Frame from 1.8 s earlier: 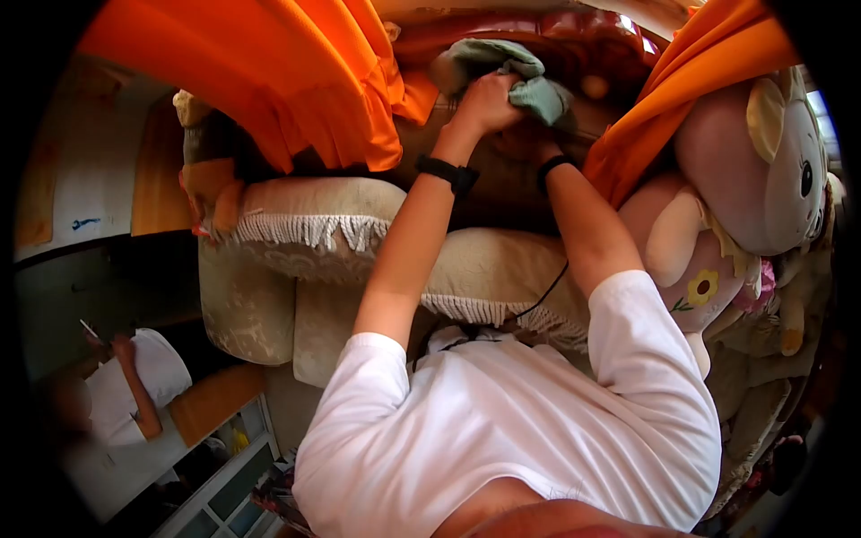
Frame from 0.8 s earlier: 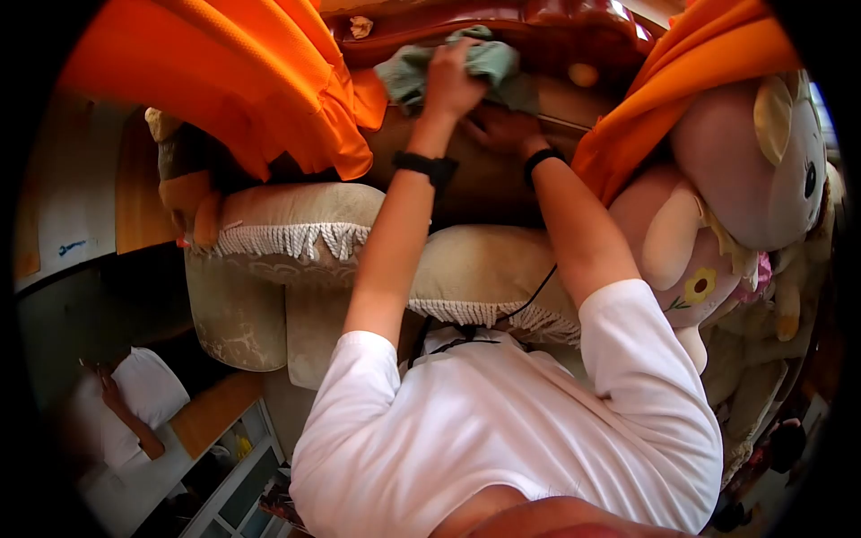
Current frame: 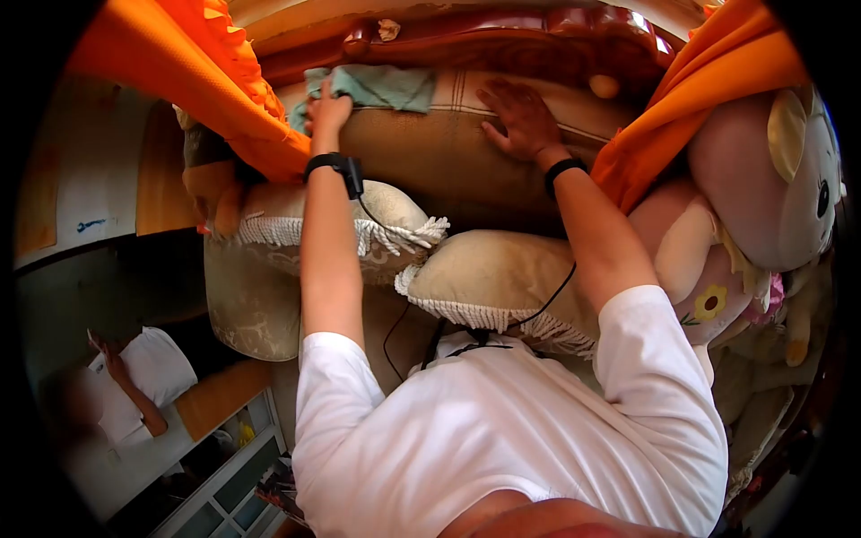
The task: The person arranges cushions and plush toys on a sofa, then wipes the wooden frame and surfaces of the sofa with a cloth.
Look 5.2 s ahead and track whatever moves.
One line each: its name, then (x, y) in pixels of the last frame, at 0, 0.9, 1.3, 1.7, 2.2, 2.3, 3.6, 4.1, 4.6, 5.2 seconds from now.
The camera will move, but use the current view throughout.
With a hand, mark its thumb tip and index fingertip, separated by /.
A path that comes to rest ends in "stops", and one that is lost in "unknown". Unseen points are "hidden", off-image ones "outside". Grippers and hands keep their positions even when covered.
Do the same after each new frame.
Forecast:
light green cloth: (370, 89) (426, 78) (419, 66) (445, 72) (405, 66) (418, 78) (429, 77) (455, 88) (410, 102) (339, 316)
left hand: (346, 98)/(328, 77) (426, 60)/(433, 54) (391, 65)/(397, 55) (459, 74)/(441, 45) (393, 58)/(393, 39) (435, 59)/(426, 39) (445, 66)/(418, 42) (482, 94)/(475, 60) (433, 127)/(422, 93) (332, 319)/(315, 295)

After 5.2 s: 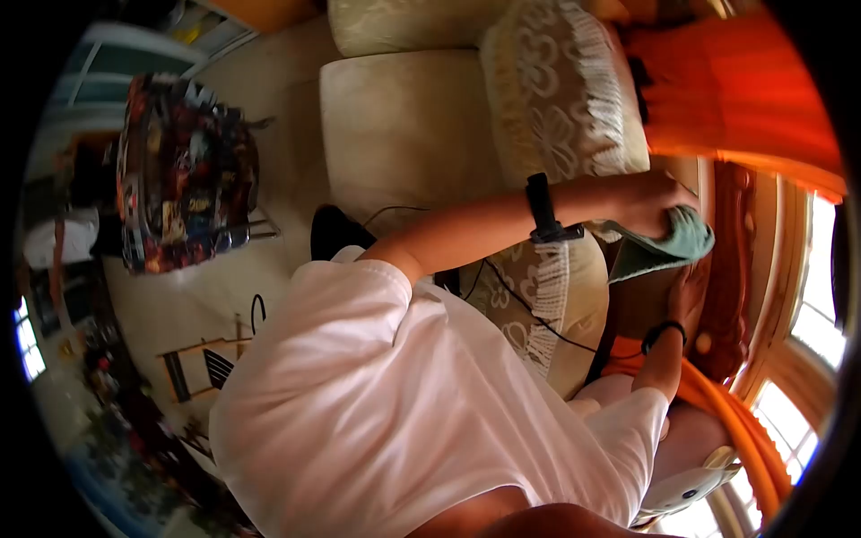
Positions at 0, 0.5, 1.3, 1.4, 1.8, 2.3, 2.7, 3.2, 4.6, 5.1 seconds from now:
light green cloth: (670, 242) (185, 182) (134, 206) (133, 204) (131, 178) (144, 127) (148, 134) (137, 149) (141, 108) (131, 186)
left hand: (663, 230)/(694, 227) (189, 195)/(178, 154) (138, 234)/(132, 221) (137, 237)/(129, 223) (144, 205)/(139, 193) (143, 135)/(141, 128) (142, 158)/(141, 158) (140, 209)/(125, 208) (138, 124)/(139, 121) (138, 210)/(135, 205)
right hand: (688, 265)/(702, 262) (534, 232)/(537, 202) (147, 232)/(130, 220) (149, 223)/(131, 215) (143, 203)/(127, 188) (147, 127)/(147, 116) (150, 128)/(153, 117) (139, 155)/(136, 154) (152, 93)/(143, 97) (136, 147)/(129, 152)

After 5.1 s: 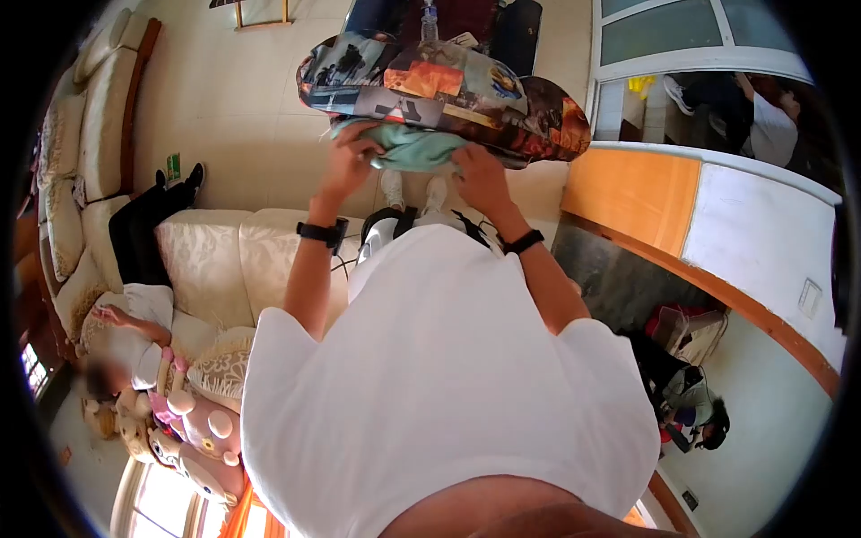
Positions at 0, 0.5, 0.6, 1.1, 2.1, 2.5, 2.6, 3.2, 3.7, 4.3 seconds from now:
light green cloth: (410, 145) (345, 129) (348, 106) (352, 92) (311, 99) (380, 94) (383, 103) (471, 135) (550, 143) (514, 135)
left hand: (369, 152)/(378, 150) (307, 127)/(303, 124) (294, 106)/(288, 104) (309, 74)/(293, 77) (248, 97)/(230, 90) (380, 57)/(356, 35) (378, 56)/(352, 37) (503, 157)/(505, 143) (522, 155)/(533, 140) (446, 171)/(434, 162)
right hand: (457, 173)/(459, 159) (401, 133)/(387, 124) (410, 106)/(394, 94) (368, 125)/(386, 85) (365, 118)/(351, 105) (434, 145)/(428, 135) (437, 161)/(434, 153) (548, 208)/(551, 182) (591, 131)/(601, 110) (508, 102)/(535, 84)

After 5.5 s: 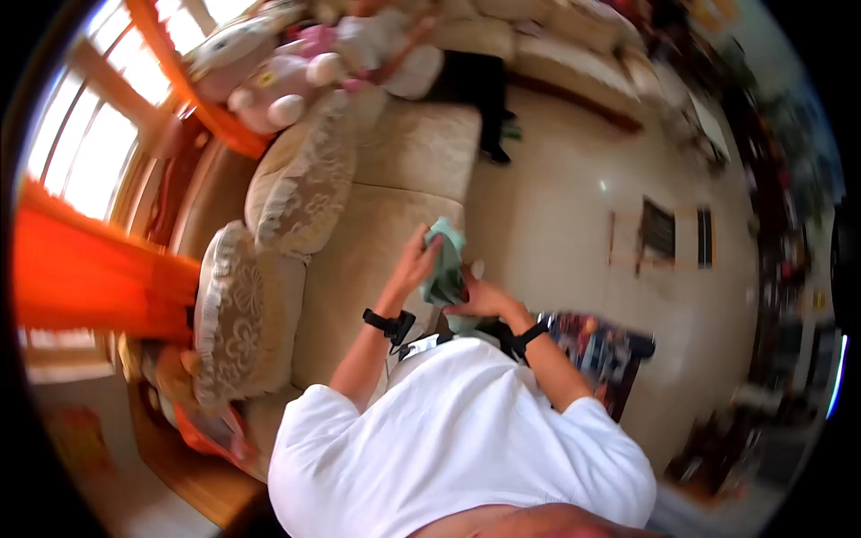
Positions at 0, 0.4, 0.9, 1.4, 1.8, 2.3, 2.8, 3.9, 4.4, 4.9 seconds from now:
light green cloth: (444, 266) (434, 207) (307, 72) (225, 183) (170, 168) (196, 168) (222, 148) (204, 162) (207, 162) (214, 155)
left hand: (440, 235)/(437, 241) (411, 135)/(408, 152) (304, 86)/(260, 68) (218, 184)/(204, 181) (173, 171)/(162, 162) (205, 170)/(193, 167) (220, 153)/(210, 139) (200, 179)/(194, 183) stops
right hand: (449, 302)/(448, 276) (445, 198)/(437, 191) (374, 87)/(366, 82) (247, 187)/(237, 174) (276, 189)/(287, 175) (278, 188)/(289, 178) (279, 179)/(287, 181) (207, 168)/(204, 162) (210, 164)/(208, 160) (218, 152)/(219, 150)

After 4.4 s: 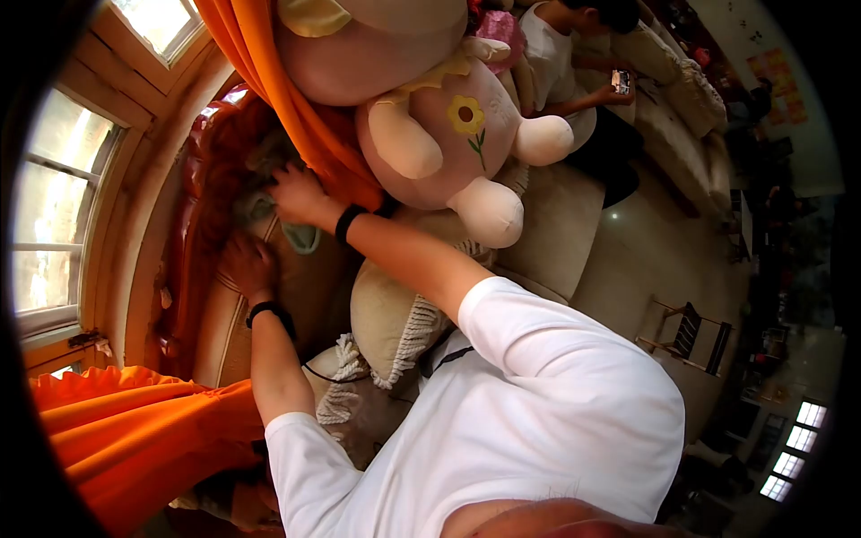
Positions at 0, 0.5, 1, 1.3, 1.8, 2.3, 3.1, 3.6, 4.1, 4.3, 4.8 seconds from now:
light green cloth: (272, 202) (283, 184) (279, 189) (272, 217) (275, 213) (271, 212) (274, 227) (292, 208) (281, 195) (269, 203) (177, 198)
left hand: (258, 242)/(241, 235) (258, 243)/(244, 236) (256, 242)/(243, 237) (257, 243)/(240, 229) (256, 244)/(240, 231) (257, 243)/(240, 231) (257, 242)/(241, 233) (161, 263)/(154, 256) (173, 233)/(165, 235) (171, 237)/(165, 243) (170, 247)/(153, 241)
right hand: (279, 209)/(272, 197) (293, 181)/(292, 174) (289, 197)/(289, 189) (279, 224)/(286, 211) (275, 221)/(284, 202) (271, 220)/(282, 201) (288, 242)/(289, 231) (307, 216)/(297, 207) (285, 191)/(287, 186) (268, 213)/(266, 206) (186, 207)/(173, 200)

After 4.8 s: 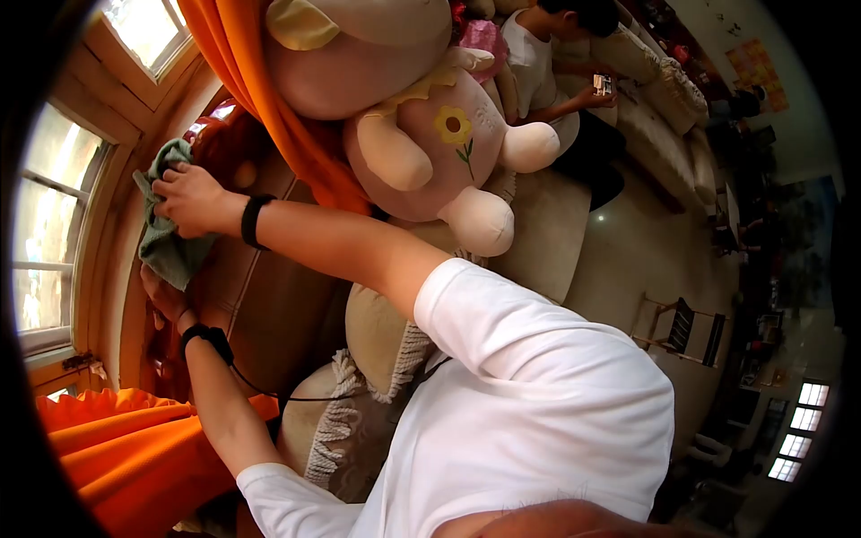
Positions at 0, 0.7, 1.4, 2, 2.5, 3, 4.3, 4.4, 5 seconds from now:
light green cloth: (170, 215) (183, 157) (179, 159) (176, 176) (178, 157) (176, 157) (180, 150) (185, 160) (161, 210)
right hand: (178, 225)/(165, 218) (180, 164)/(167, 146) (174, 155)/(174, 132) (181, 165)/(166, 146) (181, 140)/(173, 126) (167, 160)/(165, 147) (194, 156)/(180, 137) (212, 181)/(191, 162) (180, 266)/(163, 251)

